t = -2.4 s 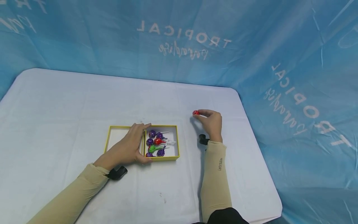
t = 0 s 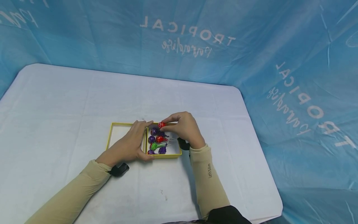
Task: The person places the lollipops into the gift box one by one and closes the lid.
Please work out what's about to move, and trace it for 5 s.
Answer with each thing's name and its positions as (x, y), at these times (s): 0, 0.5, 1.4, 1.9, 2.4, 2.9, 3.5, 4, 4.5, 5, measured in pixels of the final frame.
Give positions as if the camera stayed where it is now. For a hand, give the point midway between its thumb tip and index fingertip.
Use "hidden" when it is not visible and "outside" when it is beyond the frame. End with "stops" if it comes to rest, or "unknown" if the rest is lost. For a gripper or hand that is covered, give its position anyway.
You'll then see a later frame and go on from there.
yellow gift box lid: (126, 138) (126, 138) (126, 138) (126, 138) (126, 138) (125, 141) (121, 139) (123, 125) (139, 129) (145, 135)
left hand: (154, 140) (154, 140) (154, 140) (148, 135) (111, 136) (110, 143) (110, 138) (110, 127) (129, 131) (134, 139)
right hand: (162, 127) (160, 130) (162, 121) (158, 117) (137, 135) (133, 142) (130, 138) (140, 120) (160, 114) (163, 124)

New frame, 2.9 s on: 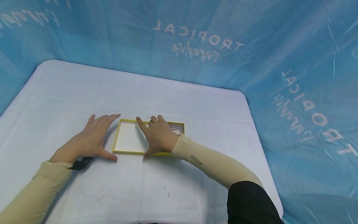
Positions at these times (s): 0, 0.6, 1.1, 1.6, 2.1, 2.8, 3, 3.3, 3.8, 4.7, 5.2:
yellow gift box lid: (133, 137) (130, 135) (133, 121) (149, 126) (153, 132) (156, 126) (159, 132) (164, 135) (170, 133) stops
left hand: (119, 138) (119, 133) (121, 122) (140, 127) (144, 135) (148, 130) (150, 133) (155, 134) (163, 135) stops
right hand: (140, 139) (138, 135) (149, 117) (169, 113) (171, 122) (174, 134) (177, 133) (178, 134) (182, 133) (181, 136) (180, 137)

